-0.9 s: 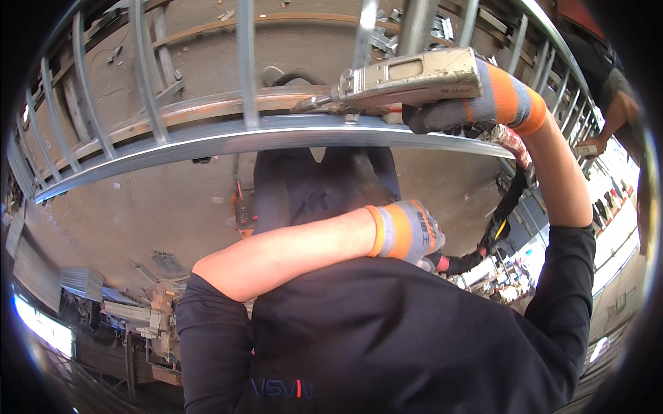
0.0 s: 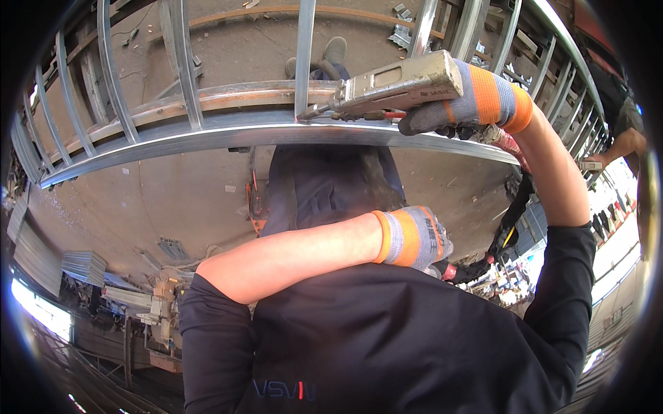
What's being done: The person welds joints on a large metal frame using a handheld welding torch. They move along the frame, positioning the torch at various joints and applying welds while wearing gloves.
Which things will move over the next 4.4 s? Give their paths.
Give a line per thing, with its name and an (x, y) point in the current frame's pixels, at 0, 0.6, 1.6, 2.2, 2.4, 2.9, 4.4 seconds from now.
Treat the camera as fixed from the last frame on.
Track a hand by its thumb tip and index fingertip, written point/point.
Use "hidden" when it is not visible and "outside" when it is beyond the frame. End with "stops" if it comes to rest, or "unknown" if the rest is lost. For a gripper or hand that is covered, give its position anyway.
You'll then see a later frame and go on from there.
handheld welding torch: (394, 86) (398, 87) (404, 75) (251, 85) (257, 85) (258, 88) (195, 64)
black welding cable with red tape: (507, 226) (508, 227) (505, 232) (435, 256) (425, 272) (437, 253) (417, 231)
left hand: (441, 275)/(427, 252) (434, 277)/(431, 250) (426, 278)/(420, 246) (332, 298)/(341, 267) (318, 306)/(331, 276) (324, 294)/(338, 271) (316, 303)/(326, 281)
right hand: (414, 126)/(392, 108) (417, 127)/(395, 107) (426, 120)/(397, 90) (265, 125)/(261, 106) (269, 129)/(273, 113) (269, 131)/(272, 107) (214, 106)/(185, 80)

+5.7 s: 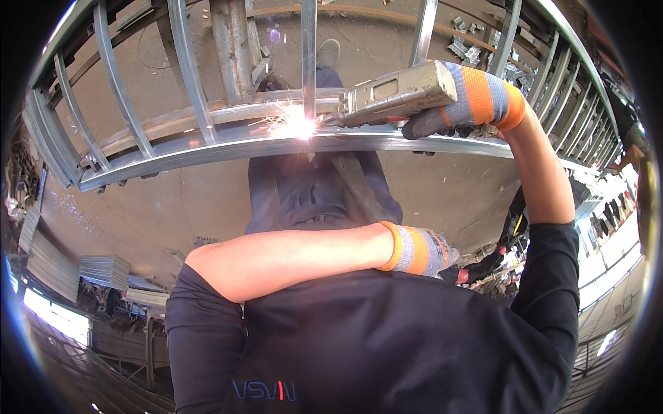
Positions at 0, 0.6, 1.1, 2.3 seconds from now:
handheld welding torch: (396, 95) (405, 97) (413, 97) (264, 94)
black welding cable with red tape: (513, 223) (511, 225) (510, 232) (457, 237)
left hand: (438, 280)/(438, 260) (446, 281)/(437, 264) (433, 285)/(434, 265) (374, 295)/(376, 287)
right hand: (417, 138)/(397, 113) (429, 140)/(406, 109) (440, 138)/(419, 115) (282, 130)/(267, 108)

